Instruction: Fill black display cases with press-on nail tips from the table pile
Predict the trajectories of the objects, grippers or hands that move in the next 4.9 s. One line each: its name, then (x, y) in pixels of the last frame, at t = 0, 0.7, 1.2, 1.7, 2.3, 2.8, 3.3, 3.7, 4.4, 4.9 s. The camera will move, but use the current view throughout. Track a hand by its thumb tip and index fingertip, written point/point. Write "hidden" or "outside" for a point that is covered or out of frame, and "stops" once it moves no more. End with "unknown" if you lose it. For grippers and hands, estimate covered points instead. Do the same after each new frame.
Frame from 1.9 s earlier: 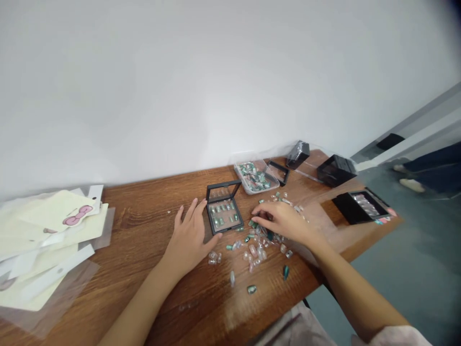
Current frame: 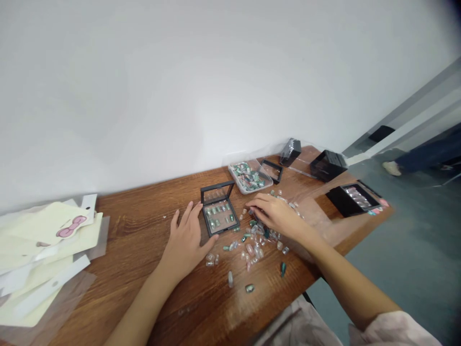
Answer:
right hand: (253, 208)/(247, 207) (238, 207)/(236, 207) (239, 209)/(236, 205) (240, 209)/(238, 207) (246, 207)/(243, 205) (240, 209)/(239, 207) (225, 222)/(224, 219) (224, 224)/(224, 220) (223, 207)/(214, 187) (225, 221)/(210, 207)

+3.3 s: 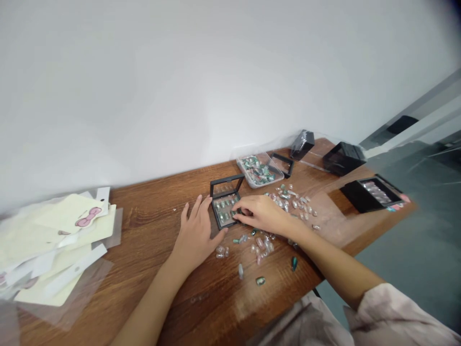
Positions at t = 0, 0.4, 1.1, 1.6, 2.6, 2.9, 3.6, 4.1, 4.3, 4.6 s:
black display case filled with nail tips: (228, 205) (228, 205) (229, 209) (223, 201) (244, 204) (390, 182) (392, 187) (385, 186) (387, 187) (390, 188)
left hand: (224, 227)/(213, 200) (224, 227)/(213, 200) (223, 225)/(212, 197) (216, 219)/(208, 194) (221, 222)/(209, 196) stops
right hand: (235, 216)/(234, 213) (234, 217)/(233, 213) (234, 201)/(224, 180) (235, 215)/(220, 200) (251, 224)/(241, 185) (371, 189)/(402, 169) (377, 188)/(401, 178) (369, 190)/(390, 179) (371, 191)/(391, 180) (375, 189)/(393, 180)

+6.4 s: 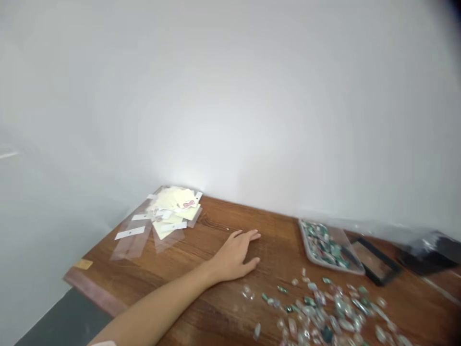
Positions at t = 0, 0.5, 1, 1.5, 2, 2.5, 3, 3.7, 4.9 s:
black hinged display case: hidden hidden outside outside outside (449, 232) (372, 237) (382, 256) (335, 257)
left hand: (260, 260)/(263, 234) (249, 242)/(251, 228) (267, 239)/(263, 230) (284, 240)/(276, 230) (282, 240)/(278, 232) (349, 231)/(325, 200) (366, 234)/(328, 199) (387, 256)/(346, 211) (337, 251)/(304, 216)

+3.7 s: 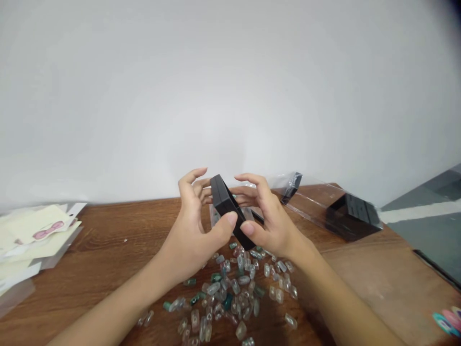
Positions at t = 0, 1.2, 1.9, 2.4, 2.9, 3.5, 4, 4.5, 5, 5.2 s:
black hinged display case: (231, 211) (196, 230) (165, 251) (176, 233) (167, 224) (171, 232) (173, 237) stops
left hand: (234, 209)/(208, 172) (197, 225)/(174, 193) (152, 244)/(142, 216) (158, 256)/(150, 206) (162, 245)/(142, 203) unknown
right hand: (233, 232)/(235, 179) (195, 238)/(206, 202) (166, 244)/(176, 215) (195, 189)/(200, 201) (202, 243)/(207, 245) (208, 270)/(210, 277) (191, 258)/(201, 268) (199, 267)/(205, 276) (196, 269)/(205, 279) (194, 266)/(203, 278)

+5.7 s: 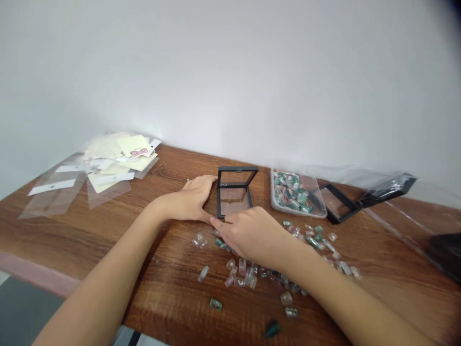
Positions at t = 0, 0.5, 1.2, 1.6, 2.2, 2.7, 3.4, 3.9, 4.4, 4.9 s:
clear glossy nail tip: hidden hidden (229, 238) hidden hidden hidden (227, 209) stops
right hand: (225, 231)/(217, 225) (236, 230)/(227, 230) (234, 236)/(233, 237) (232, 232)/(230, 236) (236, 211)/(232, 212) (237, 210)/(235, 211) (232, 213)/(228, 204) (232, 212)/(232, 209) stops

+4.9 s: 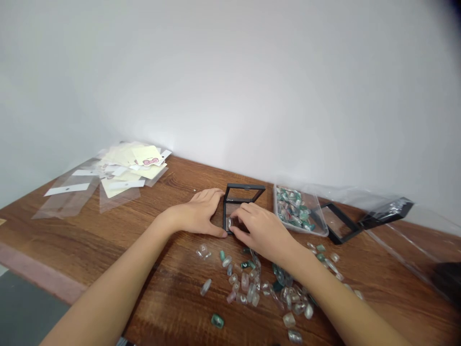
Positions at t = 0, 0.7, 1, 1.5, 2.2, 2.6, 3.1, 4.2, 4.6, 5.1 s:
silvery nail tip: hidden (255, 246) (256, 245) (253, 243) hidden hidden (232, 252) (231, 246) (233, 228) (233, 229)
right hand: (234, 226)/(235, 222) (263, 237)/(255, 239) (265, 247)/(254, 245) (264, 241)/(254, 244) (259, 235)/(258, 240) (235, 247)/(236, 248) (236, 255)/(236, 249) (235, 247)/(236, 245) (233, 232)/(233, 229) (234, 231)/(234, 228)

